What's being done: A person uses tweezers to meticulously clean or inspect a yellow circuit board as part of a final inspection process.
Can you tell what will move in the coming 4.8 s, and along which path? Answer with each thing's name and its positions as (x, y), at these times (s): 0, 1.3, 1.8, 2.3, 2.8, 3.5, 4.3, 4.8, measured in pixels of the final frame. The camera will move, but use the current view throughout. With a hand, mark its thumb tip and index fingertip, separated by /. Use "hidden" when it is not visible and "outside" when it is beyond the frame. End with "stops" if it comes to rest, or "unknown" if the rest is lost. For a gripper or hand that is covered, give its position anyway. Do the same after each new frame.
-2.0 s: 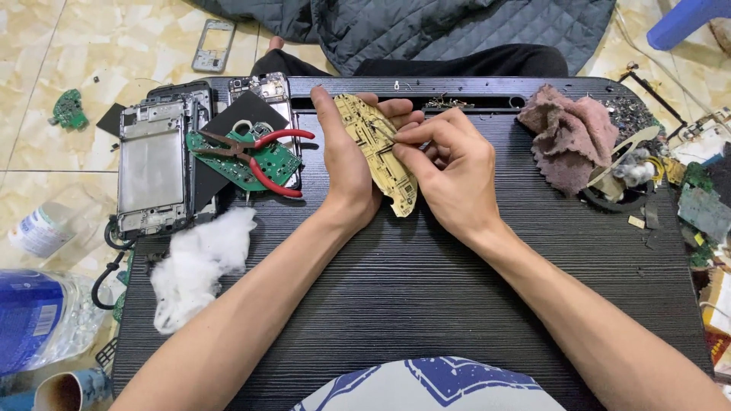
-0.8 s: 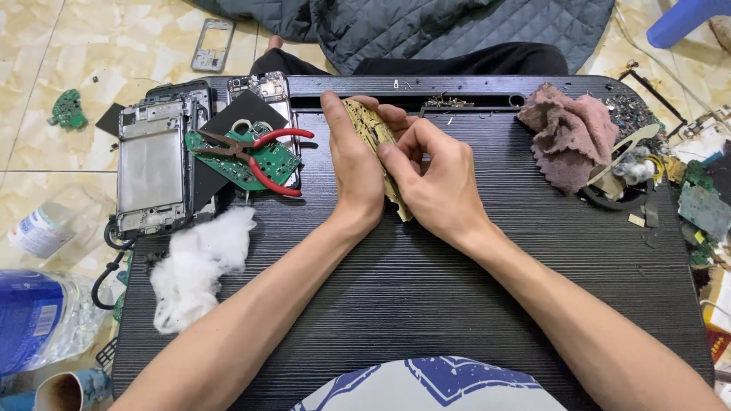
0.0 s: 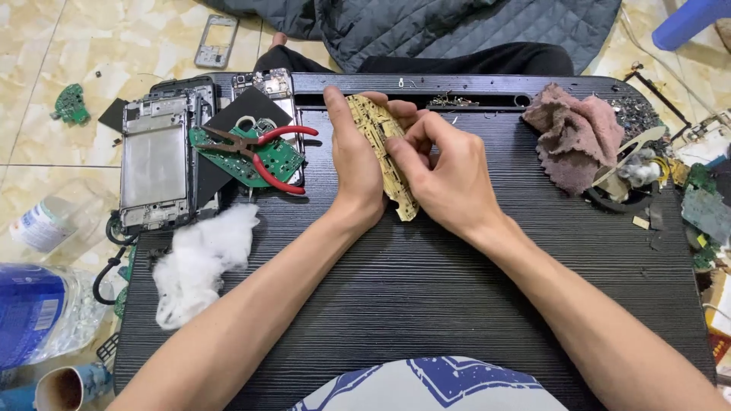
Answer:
metal tweezers: hidden (406, 130) (408, 134) (414, 136) (406, 134) (421, 122) (437, 119) (435, 118)
left hand: (320, 93)/(381, 97) (349, 73)/(401, 100) (360, 75)/(414, 108) (363, 82)/(417, 108) (346, 83)/(404, 105) (341, 75)/(409, 100) (398, 144)/(411, 100) (412, 139)/(421, 109)
right hand: (392, 142)/(406, 157) (415, 123)/(411, 124) (418, 132)/(409, 127) (422, 138)/(414, 130) (410, 130)/(405, 128) (430, 126)/(418, 110) (444, 125)/(441, 114) (445, 123)/(429, 111)

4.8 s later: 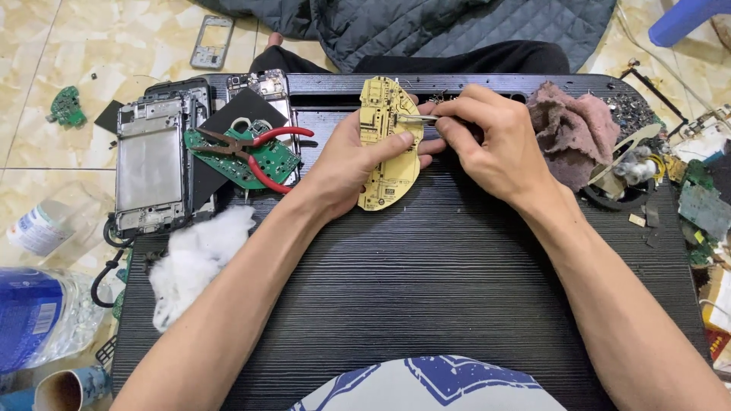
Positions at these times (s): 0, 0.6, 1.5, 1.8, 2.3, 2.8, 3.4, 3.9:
metal tweezers: (432, 118) (430, 122) (428, 121) (428, 120) (427, 125) stops
left hand: (409, 138)/(417, 108) (410, 137)/(423, 111) (415, 141)/(422, 125) (416, 140)/(420, 121) (415, 142)/(423, 132) (373, 94)/(416, 112) (381, 98)/(421, 115) (382, 98)/(421, 116)
right hand: (442, 122)/(426, 111) (441, 125)/(435, 117) (432, 121)/(430, 116) (433, 121)/(432, 118) (433, 124)/(431, 122) (432, 124)/(436, 132) (426, 132)/(435, 140) (427, 129)/(440, 137)

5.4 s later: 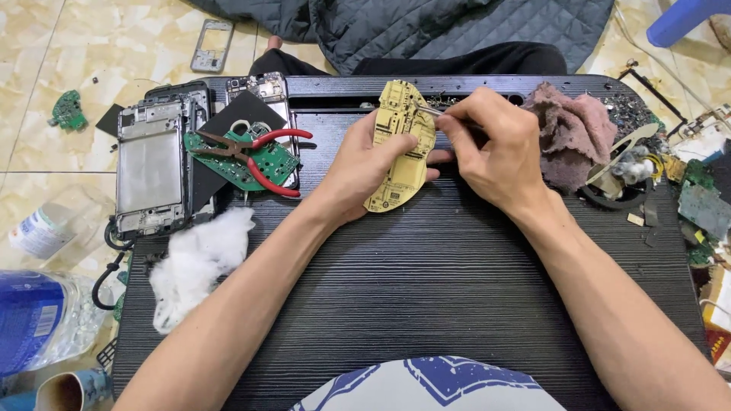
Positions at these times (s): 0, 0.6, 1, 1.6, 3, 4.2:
metal tweezers: (440, 114) (434, 120) (438, 111) (434, 127) (427, 127) (430, 133)
right hand: (435, 112)/(444, 121) (434, 119)/(439, 126) (441, 109)/(447, 122) (436, 115)/(442, 127) (428, 124)/(438, 136) (429, 125)/(441, 140)

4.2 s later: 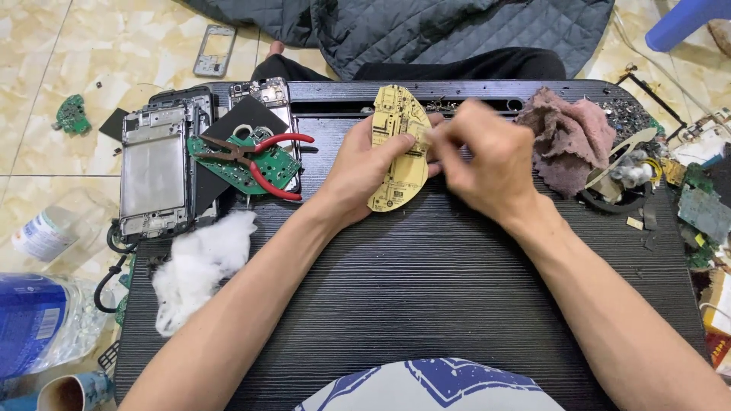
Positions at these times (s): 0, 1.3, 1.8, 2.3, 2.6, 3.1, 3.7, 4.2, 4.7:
left hand: (415, 135)/(418, 119) (405, 125)/(407, 101) (412, 127)/(411, 96) (411, 128)/(412, 101) (410, 127)/(412, 98) (416, 126)/(385, 90) (402, 125)/(403, 94) (409, 126)/(411, 95) (406, 130)/(405, 94)
right hand: (428, 125)/(440, 140) (425, 124)/(432, 121) (427, 122)/(432, 129) (431, 125)/(432, 134) (429, 119)/(434, 124) (426, 123)/(436, 123) (424, 127)/(431, 126) (428, 122)/(424, 132) (424, 128)/(426, 135)

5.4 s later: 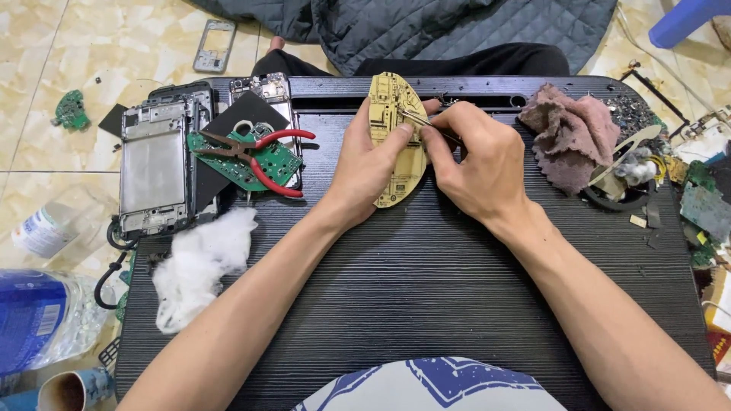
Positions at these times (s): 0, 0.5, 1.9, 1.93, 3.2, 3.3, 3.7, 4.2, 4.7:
left hand: (411, 125)/(413, 94) (417, 141)/(415, 101) (419, 135)/(422, 117) stops
right hand: (424, 124)/(429, 127) (436, 121)/(441, 132) (432, 125)/(445, 127) (432, 125)/(445, 128) (430, 126)/(439, 137) (430, 127)/(438, 137) (431, 132)/(440, 154) (430, 131)/(443, 148) (429, 130)/(443, 140)

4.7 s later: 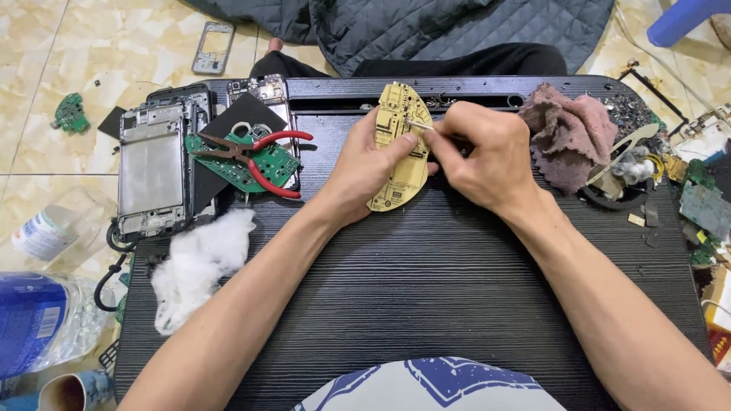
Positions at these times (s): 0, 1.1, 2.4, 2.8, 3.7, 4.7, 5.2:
yellow circuit board: (401, 147) (395, 144) (399, 141) (410, 152) (410, 168) (416, 172) (406, 150)
metal tweezers: (429, 129) (441, 122) (438, 114) (454, 104) (443, 109) (451, 110) (446, 89)
left hand: (416, 139)/(419, 114) (406, 134)/(402, 110) (410, 125)/(410, 102) (424, 122)/(429, 106) (420, 117)/(439, 136) (407, 121)/(426, 140) (416, 128)/(408, 105)
right hand: (426, 129)/(440, 139) (429, 122)/(436, 120) (439, 114)/(434, 111) (442, 111)/(440, 111) (422, 124)/(432, 147) (429, 125)/(438, 151) (458, 93)/(439, 105)

